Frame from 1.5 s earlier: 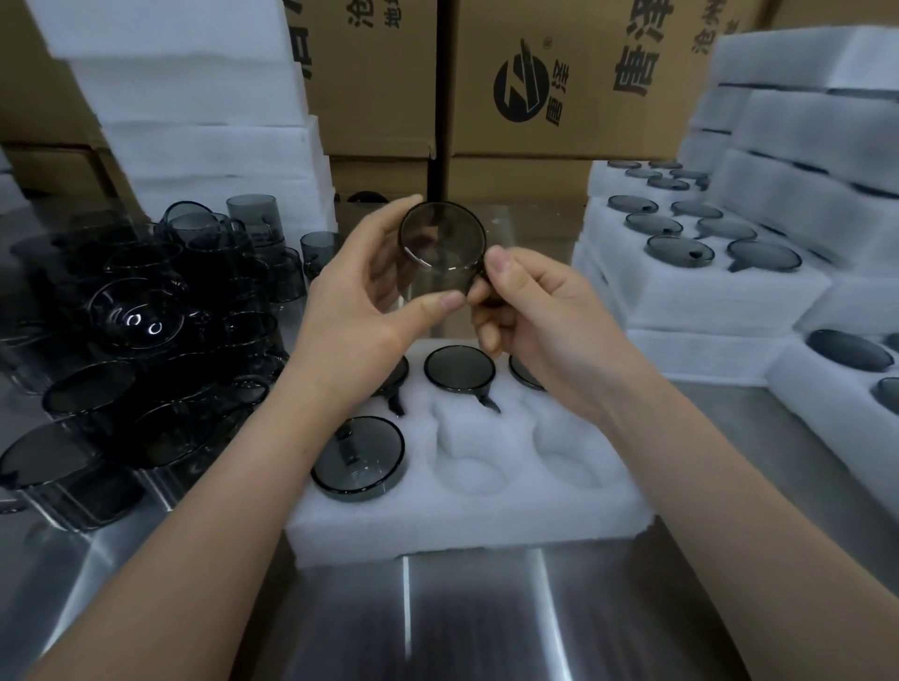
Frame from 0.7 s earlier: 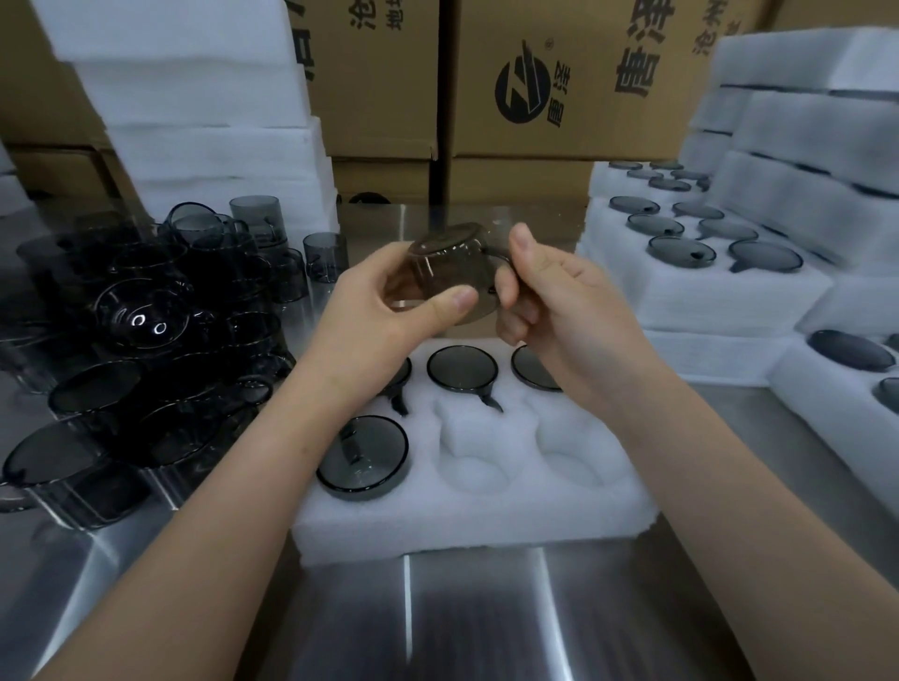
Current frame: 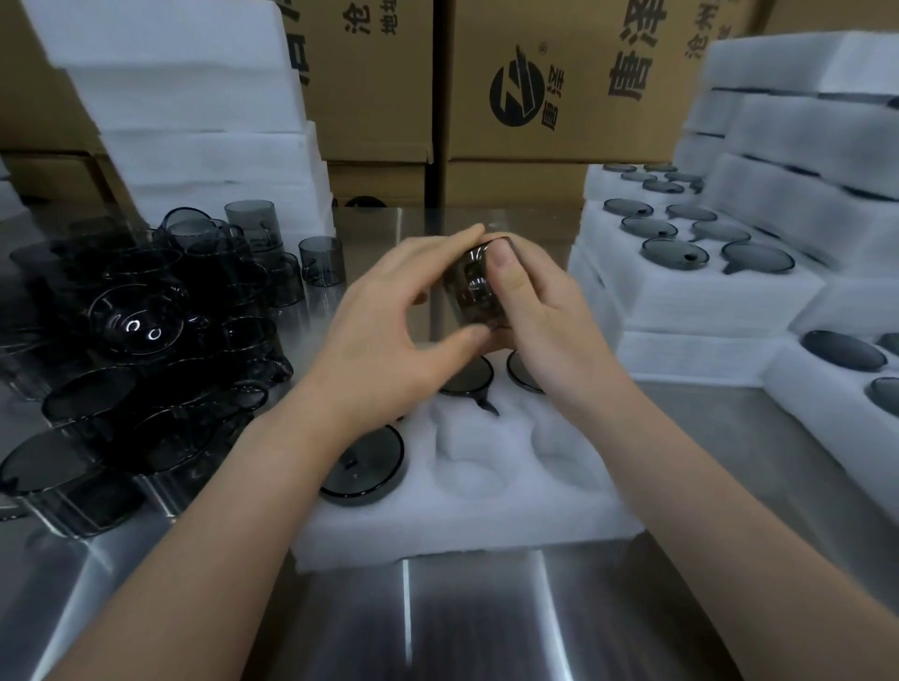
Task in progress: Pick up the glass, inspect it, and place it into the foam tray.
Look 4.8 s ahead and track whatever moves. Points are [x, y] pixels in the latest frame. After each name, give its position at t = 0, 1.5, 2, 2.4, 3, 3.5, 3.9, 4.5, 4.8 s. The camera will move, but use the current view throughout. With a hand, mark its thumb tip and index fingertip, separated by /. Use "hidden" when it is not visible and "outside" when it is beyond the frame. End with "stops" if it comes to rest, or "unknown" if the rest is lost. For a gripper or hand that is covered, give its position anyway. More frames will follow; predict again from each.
smoky gray glass cup with handle: [480, 284] [484, 287] [479, 295] [481, 298] [460, 274] [455, 281] [489, 306] [464, 444] [456, 431]
left hand: [488, 326]/[486, 220] [486, 336]/[480, 228] [516, 352]/[477, 210] [495, 343]/[476, 212] [492, 329]/[445, 185] [445, 300]/[424, 229] [402, 265]/[408, 260] [389, 310]/[412, 316] [394, 317]/[414, 324]
right hand: [492, 244]/[464, 250] [523, 231]/[467, 259] [473, 282]/[464, 246] [487, 258]/[463, 234] [487, 245]/[450, 242] [472, 260]/[463, 252] [477, 264]/[488, 233] [407, 404]/[432, 410] [409, 429]/[443, 413]

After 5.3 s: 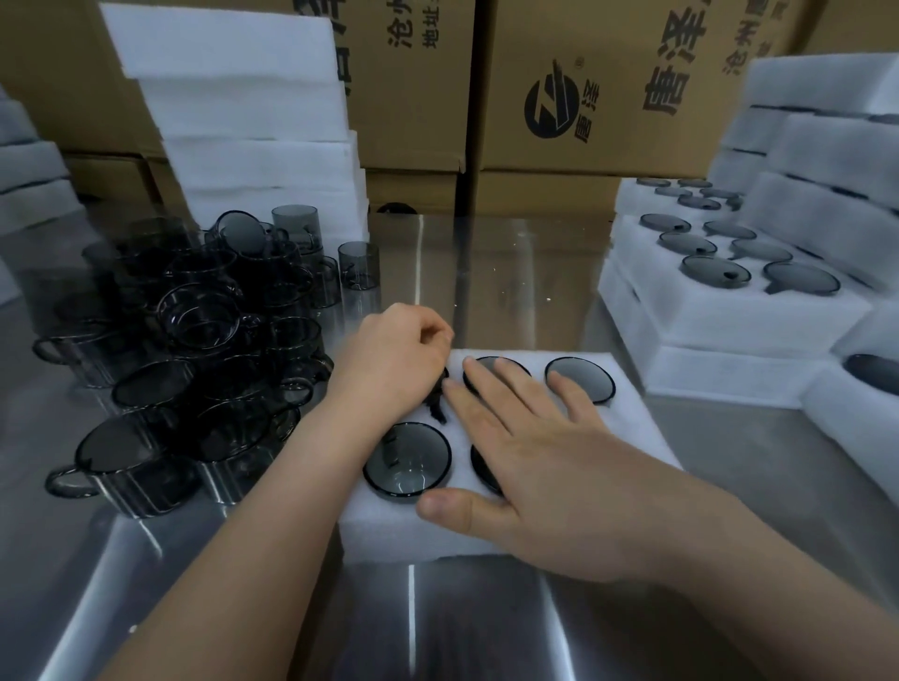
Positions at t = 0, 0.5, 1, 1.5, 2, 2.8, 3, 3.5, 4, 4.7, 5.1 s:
smoky gray glass cup with handle: [489, 469] [515, 459] stops
smoky gray glass cup with handle: [358, 265] [358, 265] [370, 250] [441, 260] [550, 279] [560, 318] [558, 330] [539, 300] [560, 306] [550, 325] [545, 314]
left hand: [440, 327]/[459, 339] [400, 265]/[401, 259] [370, 273]/[372, 265] [419, 268]/[419, 267] [495, 311]/[506, 290] [539, 348]/[529, 261] [530, 361]/[529, 277] [514, 333]/[507, 255] [542, 335]/[521, 247] [519, 347]/[524, 251] [488, 336]/[542, 271]
right hand: [425, 497]/[438, 369] [525, 325]/[520, 348] [521, 336]/[519, 365] [522, 310]/[511, 293] [544, 255]/[512, 256] [535, 254]/[537, 286] [505, 298]/[527, 281] [520, 305]/[501, 259] [551, 261]/[549, 261] [551, 264]/[535, 269] [565, 251]/[581, 296]

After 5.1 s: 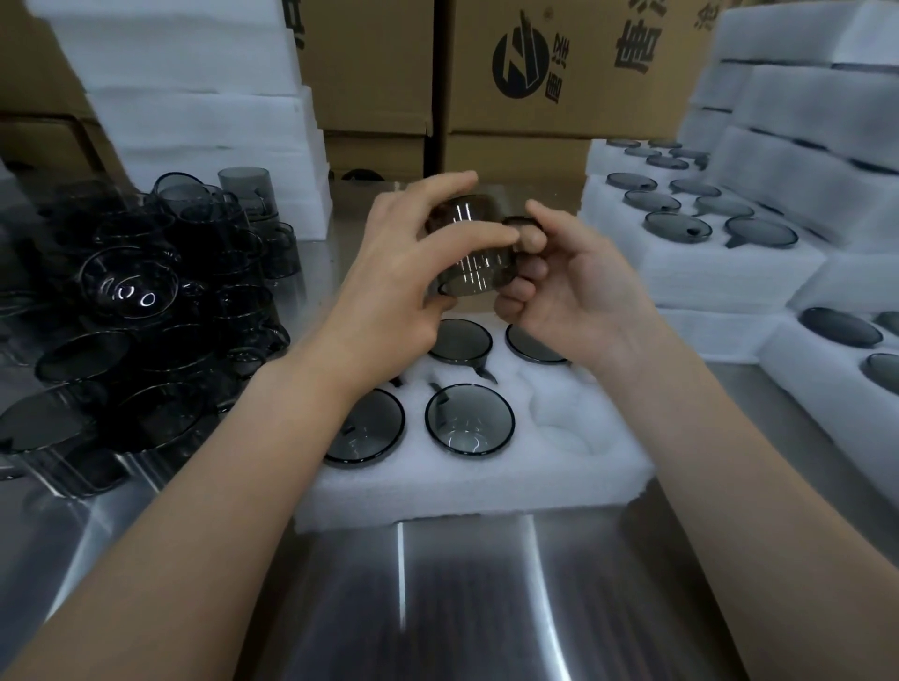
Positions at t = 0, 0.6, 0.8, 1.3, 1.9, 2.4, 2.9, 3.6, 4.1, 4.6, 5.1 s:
smoky gray glass cup with handle: [471, 247] [462, 244] [458, 236] [472, 234] [454, 250] [481, 266] [455, 251] [464, 262] [476, 244] [486, 244] [471, 248]
left hand: [445, 297]/[498, 225] [424, 282]/[469, 194] [450, 297]/[451, 180] [478, 297]/[457, 181] [489, 289]/[466, 207] [492, 322]/[495, 212] [481, 304]/[467, 206] [453, 300]/[439, 162] [495, 295]/[474, 223] [501, 296]/[479, 203] [506, 309]/[464, 159]
right hand: [521, 204]/[537, 250] [513, 214]/[519, 252] [524, 216]/[504, 225] [527, 189]/[469, 213] [466, 246]/[458, 217] [496, 200]/[516, 241] [469, 258]/[470, 221] [456, 257]/[473, 230] [469, 214]/[466, 185] [527, 188]/[476, 190] [502, 191]/[447, 227]

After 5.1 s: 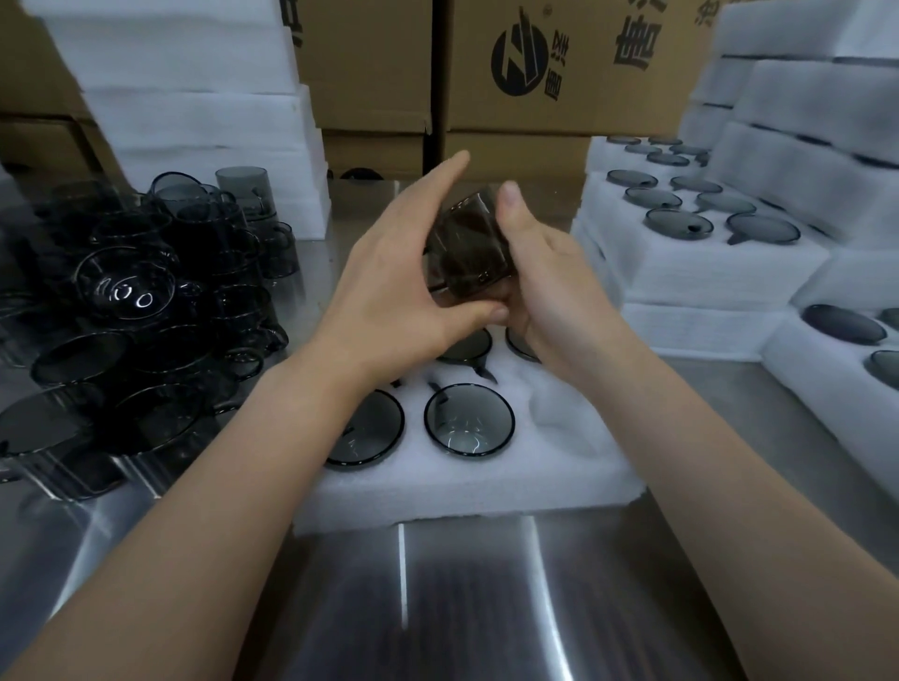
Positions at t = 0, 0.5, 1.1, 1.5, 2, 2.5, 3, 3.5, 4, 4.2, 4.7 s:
smoky gray glass cup with handle: [471, 246] [477, 260] [472, 256] [486, 263] [465, 270] [519, 268] [592, 381] [563, 403] [551, 418] [569, 422] [569, 422]
left hand: [506, 308]/[462, 156] [490, 303]/[490, 185] [512, 309]/[475, 174] [483, 317]/[498, 179] [457, 323]/[485, 153] [484, 300]/[499, 215] [429, 274]/[462, 269] [426, 286]/[451, 288] [438, 300]/[455, 302] [434, 298]/[452, 302] [419, 319]/[409, 276]
right hand: [502, 188]/[446, 225] [496, 204]/[446, 231] [484, 218]/[491, 210] [504, 195]/[512, 206] [443, 245]/[463, 180] [518, 237]/[484, 236] [564, 409]/[522, 305] [537, 412]/[497, 355] [494, 426]/[492, 344] [495, 329]/[488, 337] [503, 322]/[498, 327]

